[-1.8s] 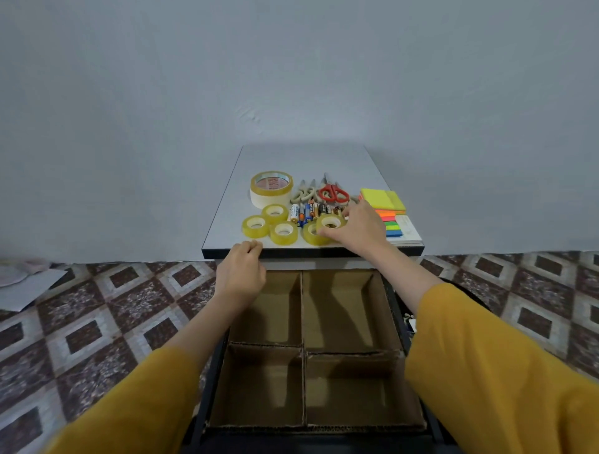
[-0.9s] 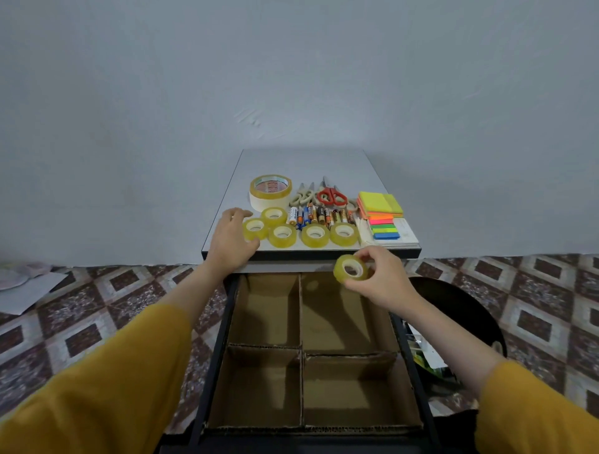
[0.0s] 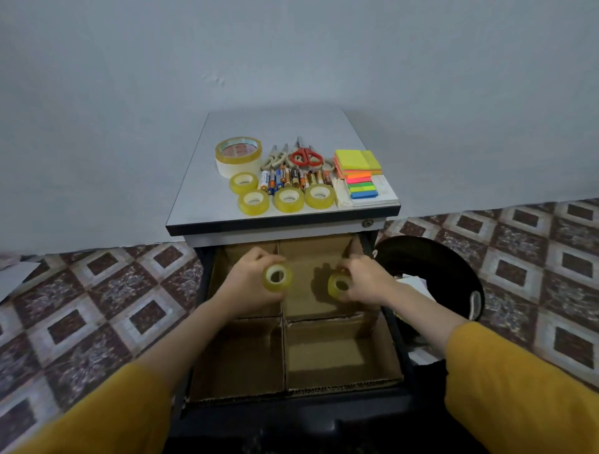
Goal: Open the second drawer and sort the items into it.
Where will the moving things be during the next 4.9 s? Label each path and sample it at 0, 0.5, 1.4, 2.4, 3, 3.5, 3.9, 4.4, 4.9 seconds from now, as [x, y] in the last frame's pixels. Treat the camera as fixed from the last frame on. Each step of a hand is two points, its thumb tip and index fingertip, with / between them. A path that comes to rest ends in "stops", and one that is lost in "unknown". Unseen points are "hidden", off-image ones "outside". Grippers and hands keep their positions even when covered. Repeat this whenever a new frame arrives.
small yellowish tape roll: [339, 285] [341, 292] [344, 305] stops
small yellowish tape roll: [277, 276] [299, 277] [332, 266] stops
left hand: [286, 290]/[287, 256] [305, 288]/[304, 256] [335, 275]/[333, 261] [290, 245]/[295, 242] [240, 192]/[241, 191] [208, 203]/[208, 195] [214, 182]/[214, 183] [263, 184]/[269, 155] [268, 189]/[275, 161]
right hand: [337, 294]/[339, 270] [346, 298]/[342, 292] [356, 258]/[358, 234] [351, 233]/[346, 234] [324, 178]/[323, 183] [313, 156]/[311, 159] [291, 172]/[289, 163] [291, 184]/[288, 165] [290, 183]/[285, 160]

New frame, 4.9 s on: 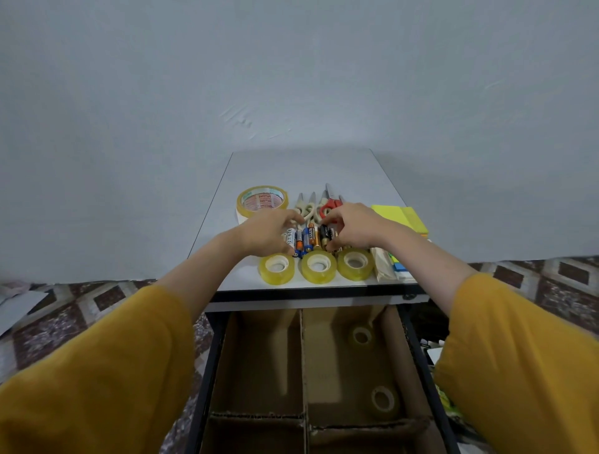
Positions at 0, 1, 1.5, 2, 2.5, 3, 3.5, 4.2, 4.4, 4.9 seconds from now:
white battery: [290, 239] [249, 444] outside outside outside outside outside outside outside hidden
black and copper battery: [325, 235] [294, 395] [283, 379] [285, 380] [277, 388] outside outside stops
left hand: [295, 251]/[304, 218] [253, 442]/[261, 408] outside outside outside [200, 440]/[206, 383] [203, 441]/[208, 384] [205, 442]/[210, 384] [205, 438]/[209, 382] [239, 358]/[228, 363]
right hand: [320, 246]/[315, 217] [296, 399]/[287, 368] [281, 379]/[277, 362] [282, 382]/[276, 365] [275, 388]/[271, 368] outside outside outside outside [306, 371]/[299, 377]

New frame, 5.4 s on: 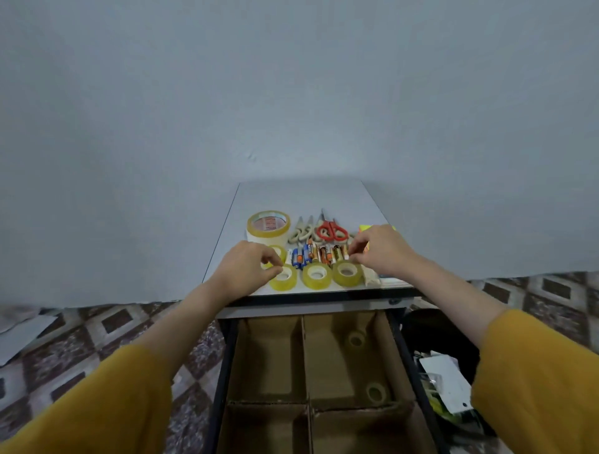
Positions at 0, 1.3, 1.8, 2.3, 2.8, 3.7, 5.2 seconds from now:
white battery: [289, 256] [289, 256] [289, 254] [290, 248] [284, 238] [273, 440] outside
red-orange and black battery: hidden [353, 254] [352, 252] [351, 249] [344, 232] [288, 373] [281, 407]
left hand: [282, 265]/[282, 264] [290, 262]/[294, 243] [290, 263]/[296, 243] [293, 257]/[294, 236] [288, 249]/[287, 226] [279, 438]/[286, 418] [229, 387]/[236, 364]
right hand: [348, 257]/[346, 255] [352, 262]/[346, 247] [349, 261]/[342, 241] [350, 263]/[347, 247] [346, 248]/[337, 223] [289, 380]/[280, 359] [286, 416]/[276, 405]

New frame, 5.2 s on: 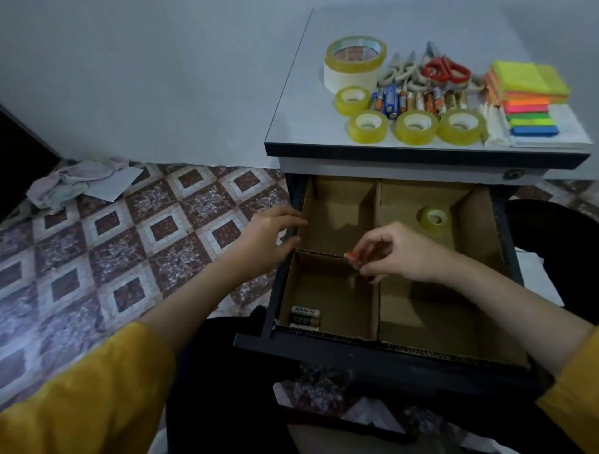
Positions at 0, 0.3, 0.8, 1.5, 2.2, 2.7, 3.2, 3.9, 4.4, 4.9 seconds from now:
red-orange and black battery: [354, 260] [316, 303] [307, 304] stops
blue battery: [380, 99] [380, 99] [380, 99] [380, 99] [380, 99] [380, 99] [378, 99] [376, 100] [375, 99] [386, 71]
gold and white battery: [462, 100] [462, 100] [462, 100] [462, 100] [462, 100] [462, 100] [456, 107] [464, 83] [460, 90] [464, 75]
left hand: [298, 235]/[306, 217] [296, 247]/[294, 220] [299, 243]/[296, 214] [299, 243]/[292, 216] [351, 149]/[353, 152] [377, 84]/[379, 82] [389, 99]/[395, 88] [378, 106]/[392, 78] [375, 110]/[390, 79] [383, 86]/[400, 48]
right hand: [357, 270]/[348, 259] [323, 303]/[311, 293] [322, 307]/[318, 303] [327, 288]/[320, 295] [442, 163]/[434, 167] [476, 72]/[464, 76] [469, 83]/[472, 78] [464, 86]/[490, 76] [468, 90]/[474, 87] [465, 69]/[472, 75]

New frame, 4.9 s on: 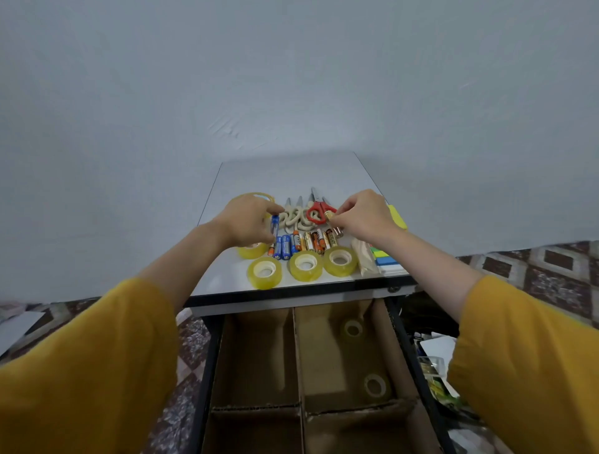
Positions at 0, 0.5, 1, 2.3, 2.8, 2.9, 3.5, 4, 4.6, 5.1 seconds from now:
blue battery: [275, 224] [261, 282] [244, 427] hidden outside stops
gold and white battery: [333, 222] [317, 279] [284, 386] [274, 366] [276, 376] [273, 384] [242, 444] [233, 450] stops
left hand: [274, 236]/[283, 206] [264, 294]/[269, 266] [247, 430]/[258, 396] [241, 426]/[243, 432] [230, 431]/[241, 421] [207, 414]/[213, 394] [216, 378]/[218, 355] [207, 379]/[218, 356] [210, 374]/[220, 352] [237, 274]/[239, 274]
right hand: [330, 221]/[338, 222] [316, 278]/[317, 277] [283, 387]/[275, 379] [270, 368]/[266, 357] [272, 377]/[265, 369] [269, 385]/[260, 375] [257, 439]/[249, 448] outside [257, 447]/[252, 453] [330, 254]/[326, 257]

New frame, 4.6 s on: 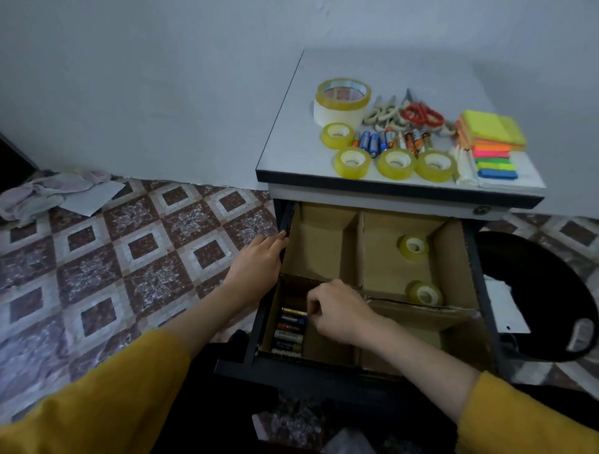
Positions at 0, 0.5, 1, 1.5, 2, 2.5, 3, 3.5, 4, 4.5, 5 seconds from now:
blue battery: [365, 140] [365, 140] [365, 140] [358, 143] [358, 141] [361, 130] [337, 261] hidden hidden hidden [295, 308]
gold battery with dark red top: [428, 141] [428, 141] [428, 141] [416, 153] [421, 145] [431, 132] [383, 220] [344, 248] [342, 258] [344, 261] [328, 315]
left hand: [278, 251]/[286, 237] [324, 160]/[323, 163] [368, 142]/[371, 126] [359, 150]/[369, 125] [362, 151]/[370, 125] [364, 140]/[375, 114] [338, 271]/[341, 256] [298, 312]/[308, 309] [301, 301]/[300, 307] [299, 308]/[296, 312] [283, 266]/[285, 264]
right hand: [314, 314]/[309, 317] [431, 155]/[427, 157] [448, 128]/[439, 134] [421, 132]/[426, 125] [432, 135]/[435, 128] [433, 127]/[432, 129] [380, 219]/[370, 218] [342, 251]/[341, 252] [343, 259]/[336, 255] [344, 263]/[337, 255] [329, 325]/[328, 318]

